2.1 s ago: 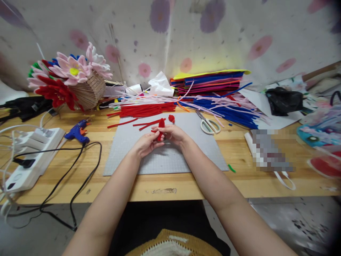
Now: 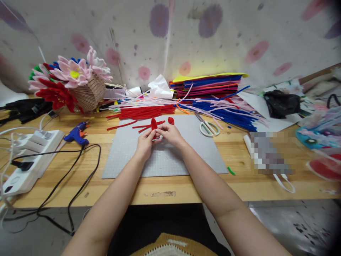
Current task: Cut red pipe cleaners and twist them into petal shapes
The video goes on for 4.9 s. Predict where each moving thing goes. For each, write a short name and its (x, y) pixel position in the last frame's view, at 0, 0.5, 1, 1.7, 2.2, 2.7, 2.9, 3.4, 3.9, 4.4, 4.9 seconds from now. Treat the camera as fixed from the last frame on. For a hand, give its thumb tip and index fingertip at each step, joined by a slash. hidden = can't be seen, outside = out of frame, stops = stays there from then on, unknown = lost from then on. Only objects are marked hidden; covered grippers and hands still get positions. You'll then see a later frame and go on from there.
red pipe cleaner petal: (154, 125) (150, 125) (153, 127) (160, 129) (160, 129) (160, 129) (158, 129) (152, 126) (152, 126) (159, 130) (162, 129)
left hand: (157, 130)/(158, 130) (153, 129)/(152, 130) (156, 132)/(156, 133) (160, 136)/(161, 135) (163, 139)/(155, 131) (157, 133)/(156, 134) (158, 135)/(159, 136) (156, 132)/(155, 132) (157, 131)/(153, 132) (161, 139)/(160, 139) (161, 135)/(159, 137)

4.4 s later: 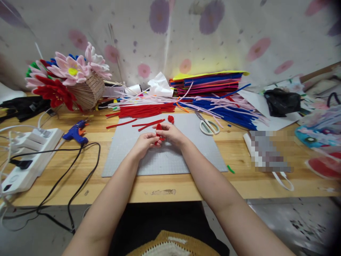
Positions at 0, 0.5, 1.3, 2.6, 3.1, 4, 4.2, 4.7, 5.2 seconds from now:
red pipe cleaner petal: (159, 129) (162, 127) (161, 127) (162, 127) (159, 123) (157, 125) (158, 126) (156, 122) (156, 123)
left hand: (161, 137)/(160, 138) (161, 133)/(159, 135) (160, 134)/(159, 137) (159, 132)/(158, 136) (158, 129)/(158, 133) (159, 134)/(158, 136) (159, 133)/(156, 135) (157, 132)/(158, 131) (156, 131)/(155, 133)
right hand: (156, 131)/(155, 129) (156, 126)/(160, 128) (156, 131)/(158, 130) (157, 132)/(158, 128) (156, 126)/(156, 128) (155, 131)/(156, 132) (154, 132)/(157, 131) (158, 130)/(156, 124) (155, 128)/(164, 123)

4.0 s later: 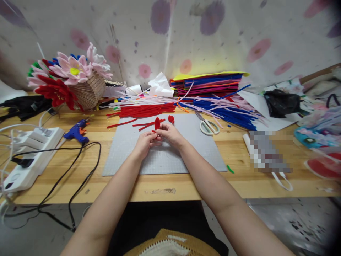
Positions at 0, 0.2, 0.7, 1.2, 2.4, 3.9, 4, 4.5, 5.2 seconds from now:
red pipe cleaner petal: (157, 125) (159, 126) (157, 122) (156, 123) (161, 127) (156, 132) stops
left hand: (159, 134)/(158, 136) (159, 133)/(157, 135) (157, 131)/(158, 131) (157, 131)/(155, 133) (162, 135)/(160, 136) (154, 128)/(152, 126) stops
right hand: (155, 131)/(157, 132) (155, 131)/(157, 131) (158, 129)/(156, 124) (156, 128)/(164, 123) (157, 130)/(159, 131) (154, 132)/(157, 136) (154, 133)/(157, 137) (155, 131)/(159, 136) (153, 132)/(154, 132)

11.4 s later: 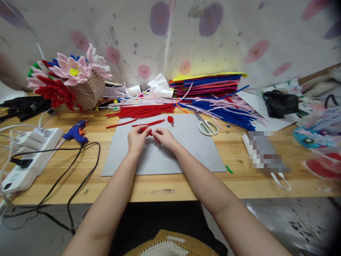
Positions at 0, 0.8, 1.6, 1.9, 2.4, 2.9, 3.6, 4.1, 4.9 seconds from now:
red pipe cleaner petal: (148, 132) (147, 131) (146, 131) (147, 131) (148, 130) (153, 133) (157, 130) (159, 126) (159, 125)
left hand: (151, 128)/(149, 127) (151, 130)/(150, 131) (149, 127)/(147, 132) (152, 127)/(148, 131) (153, 125)/(151, 132) (150, 127)/(146, 134) (153, 133)/(154, 129) (155, 132)/(155, 133) (157, 133)/(156, 134)
right hand: (151, 132)/(152, 136) (150, 135)/(152, 138) (146, 137)/(149, 139) (147, 136)/(150, 138) (150, 134)/(151, 136) (158, 132)/(160, 133) (158, 127)/(162, 129) (154, 127)/(158, 128) (154, 127)/(157, 130)

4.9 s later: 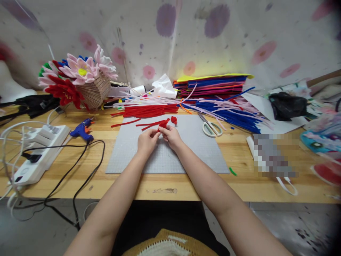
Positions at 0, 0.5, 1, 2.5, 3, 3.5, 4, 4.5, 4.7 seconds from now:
red pipe cleaner petal: (163, 125) (163, 125) (160, 128) (153, 129) (152, 128) (157, 128) stops
left hand: (160, 132)/(159, 133) (164, 132)/(162, 135) (162, 130)/(160, 135) (157, 126)/(157, 130) (156, 125)/(154, 128) (158, 125)/(158, 126) (159, 129)/(159, 126) stops
right hand: (158, 127)/(161, 130) (159, 127)/(162, 129) (156, 126)/(159, 134) (154, 132)/(153, 136) (152, 133)/(151, 135) (157, 129)/(161, 132) stops

